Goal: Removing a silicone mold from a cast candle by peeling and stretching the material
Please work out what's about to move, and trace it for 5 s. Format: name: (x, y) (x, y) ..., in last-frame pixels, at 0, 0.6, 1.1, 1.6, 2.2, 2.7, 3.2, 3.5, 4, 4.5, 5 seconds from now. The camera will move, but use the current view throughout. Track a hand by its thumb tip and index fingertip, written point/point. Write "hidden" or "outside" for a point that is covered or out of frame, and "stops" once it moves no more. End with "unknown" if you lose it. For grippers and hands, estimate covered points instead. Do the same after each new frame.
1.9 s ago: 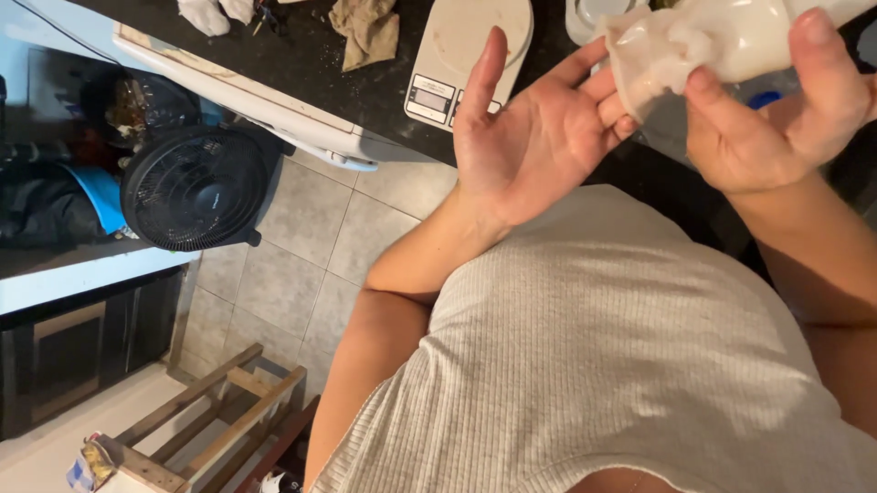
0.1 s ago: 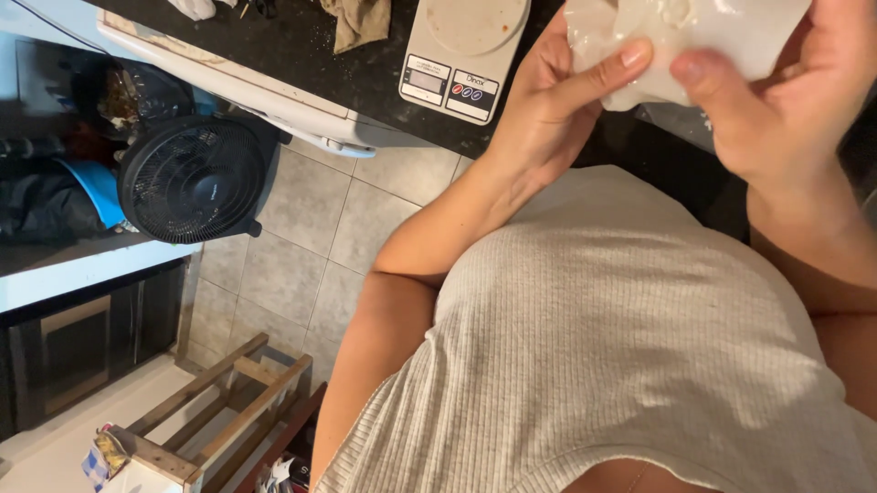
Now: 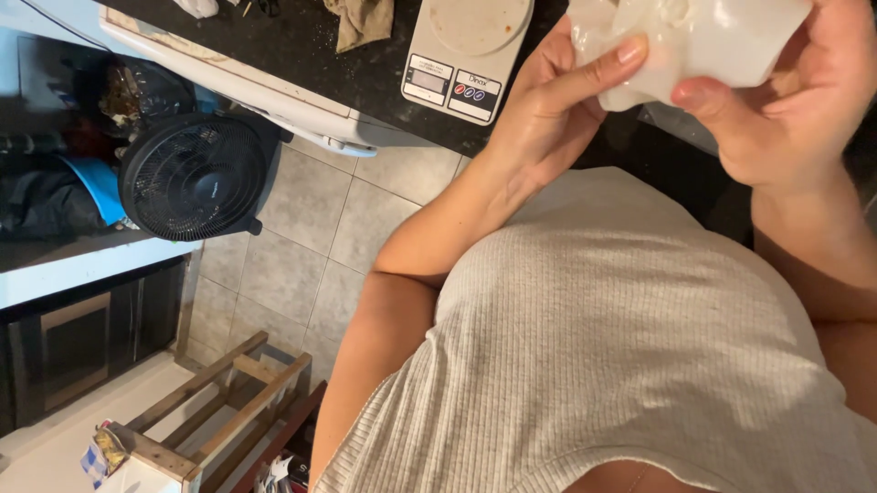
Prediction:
translucent white silicone mold: (682, 44) (658, 44) (682, 35) (665, 23) (637, 28) (623, 19) (611, 31) (622, 37) (600, 6) (594, 1) (591, 5)
left hand: (636, 56)/(634, 20) (625, 41)/(624, 15) (634, 54)/(655, 19) (631, 35)/outside (649, 46)/(633, 25) (646, 21)/(640, 19) (646, 48)/(642, 21) (637, 42)/(639, 21) (658, 39)/outside outside/(615, 16) (645, 5)/outside
right hand: (685, 87)/outside (758, 31)/(729, 31) (711, 83)/(777, 11) (650, 65)/outside (622, 63)/(665, 21) (633, 44)/(651, 25) (691, 41)/(693, 16) (698, 18)/(697, 9) (656, 8)/outside (648, 43)/outside (673, 20)/outside

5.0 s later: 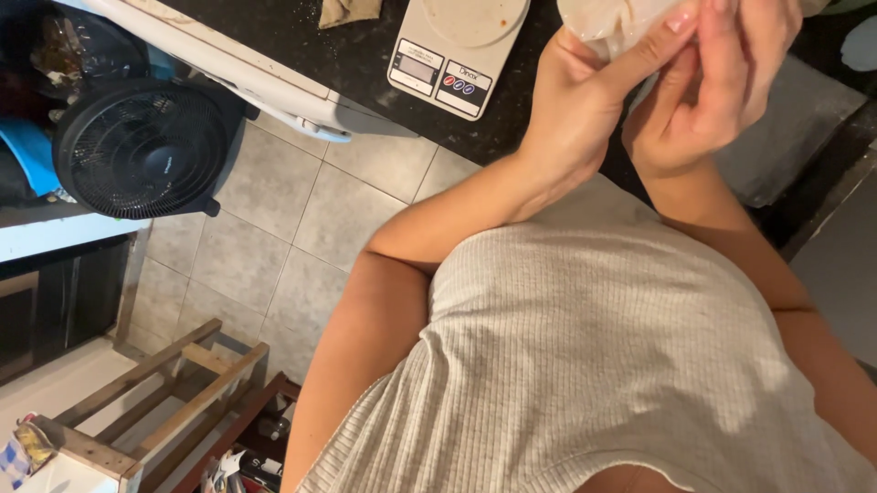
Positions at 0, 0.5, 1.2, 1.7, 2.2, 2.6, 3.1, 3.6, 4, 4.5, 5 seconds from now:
translucent white silicone mold: (623, 19) (627, 22) (664, 23) (667, 26) (656, 29) (657, 21) (665, 22) (669, 26) (673, 38) (681, 42) (671, 48)
left hand: (681, 26)/(691, 11) (675, 24)/(692, 19) (683, 33)/(697, 9) (698, 65)/(703, 40) (694, 65)/(698, 47) (681, 49)/(684, 21) (675, 34)/(682, 13) (692, 48)/(700, 27) (714, 58)/(721, 23) (700, 61)/(714, 36) (705, 90)/(700, 56)
right hand: (701, 44)/outside (699, 35)/(700, 1) unknown

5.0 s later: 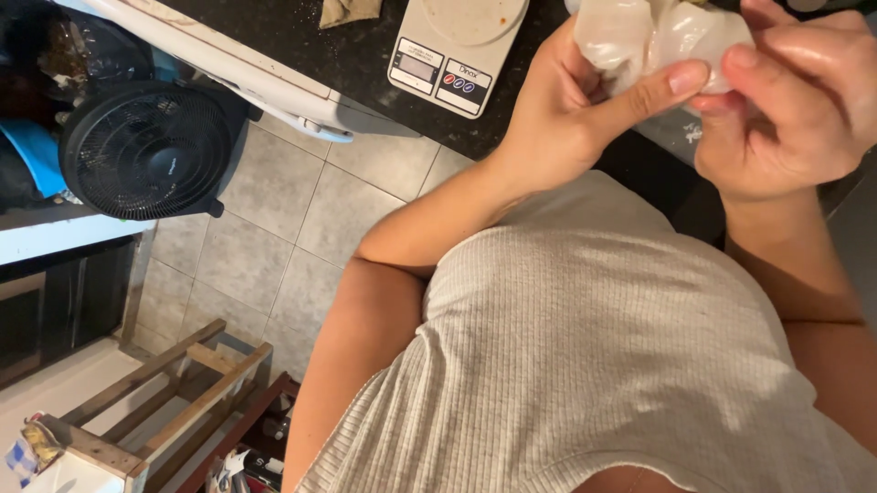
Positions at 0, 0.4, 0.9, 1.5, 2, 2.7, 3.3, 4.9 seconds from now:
translucent white silicone mold: (660, 41) (662, 41) (675, 47) (673, 51) (666, 70) (656, 75) (646, 95) (704, 33)
left hand: (694, 82)/(688, 48) (682, 71)/(674, 38) (688, 75)/(696, 48) (690, 55)/(685, 38) (689, 118)/(667, 37) (675, 88)/(677, 52) (679, 102)/(676, 73) (704, 63)/outside
right hand: (717, 92)/(735, 45) (710, 87)/(782, 76) (729, 66)/(739, 79) (692, 86)/(749, 18) (699, 90)/(746, 30) (693, 111)/(723, 84) (672, 136)/(677, 132) (728, 50)/outside

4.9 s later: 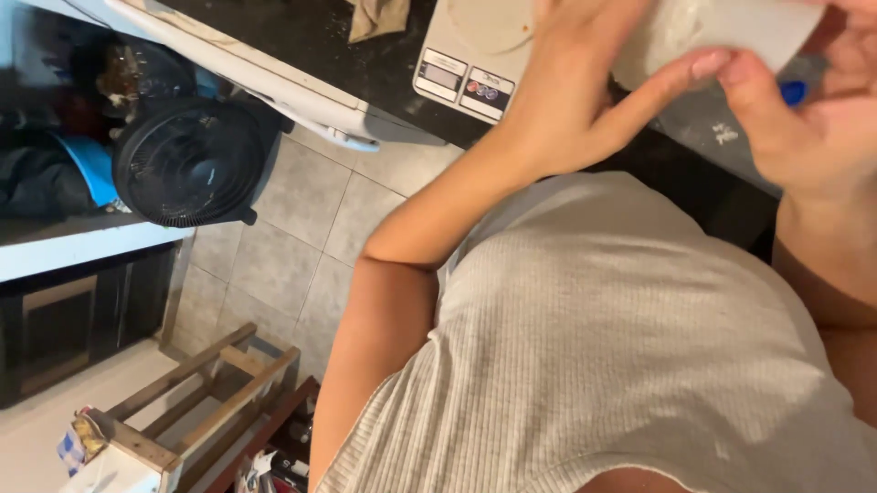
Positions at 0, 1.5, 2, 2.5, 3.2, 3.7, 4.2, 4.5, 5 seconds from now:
translucent white silicone mold: (710, 33) hidden (742, 21) (670, 3) outside outside (650, 7) (638, 18) (636, 28)
left hand: (706, 61)/outside (607, 73)/(629, 69) (676, 67)/outside outside outside (636, 2)/(624, 44) (648, 23)/(612, 30) (656, 30)/(641, 32) (651, 51)/(653, 30)

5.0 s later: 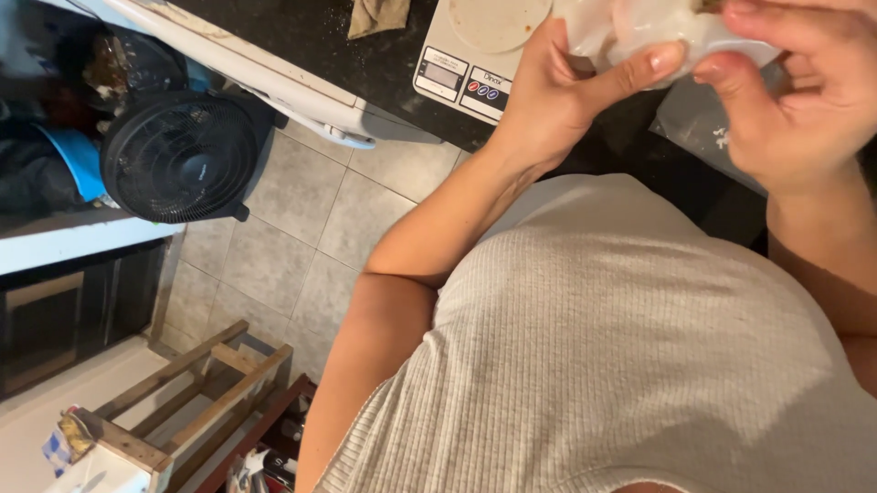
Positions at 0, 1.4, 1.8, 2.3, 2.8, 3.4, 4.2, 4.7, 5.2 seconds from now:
translucent white silicone mold: (658, 33) (666, 59) (662, 62) (673, 59) (658, 50) (634, 65) (658, 68) (665, 77) (640, 75)
left hand: (676, 57)/(678, 36) (660, 76)/(662, 62) (654, 80)/(661, 62) (655, 75)/(664, 57) (654, 80)/(659, 66) (654, 73)/(658, 50) (669, 96)/(666, 71) (663, 94)/(652, 78) (657, 79)/(649, 72)
right hand: (704, 50)/(740, 15) (758, 55)/(707, 80) (752, 82)/(696, 90) (772, 60)/(725, 89) (736, 78)/(712, 61) (663, 112)/(700, 79) (731, 100)/(788, 60) (714, 131)/(703, 121) unknown

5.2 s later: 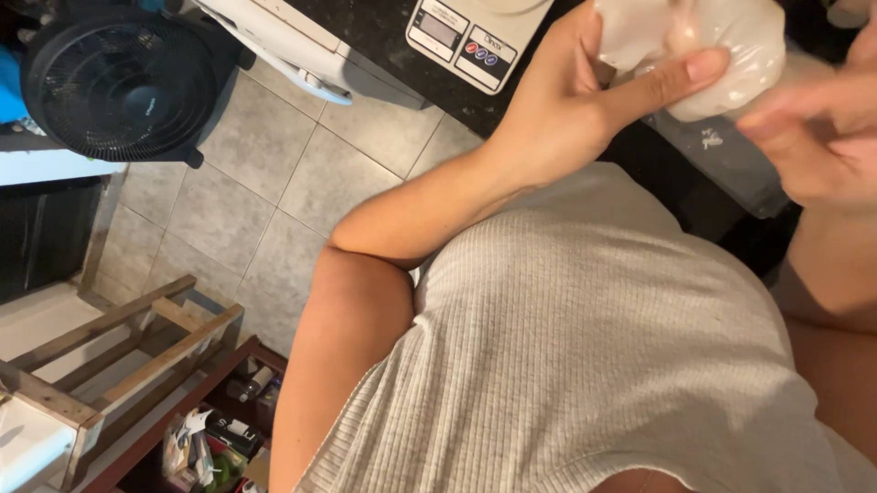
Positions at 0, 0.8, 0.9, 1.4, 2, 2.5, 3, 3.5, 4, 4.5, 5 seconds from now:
translucent white silicone mold: (699, 55) (684, 58) (681, 59) (678, 59) (691, 63) (678, 60) (678, 54) (684, 69) (685, 87) (684, 82) (679, 68)
left hand: (719, 61)/(708, 52) (707, 96)/(720, 62) (708, 104)/(723, 60) (711, 93)/(718, 70) (716, 105)/(734, 76) (709, 116)/(706, 66) (720, 124)/(704, 71) (727, 107)/(712, 76) (718, 106)/(713, 102) (725, 118)/(724, 99) (708, 119)/(707, 104)

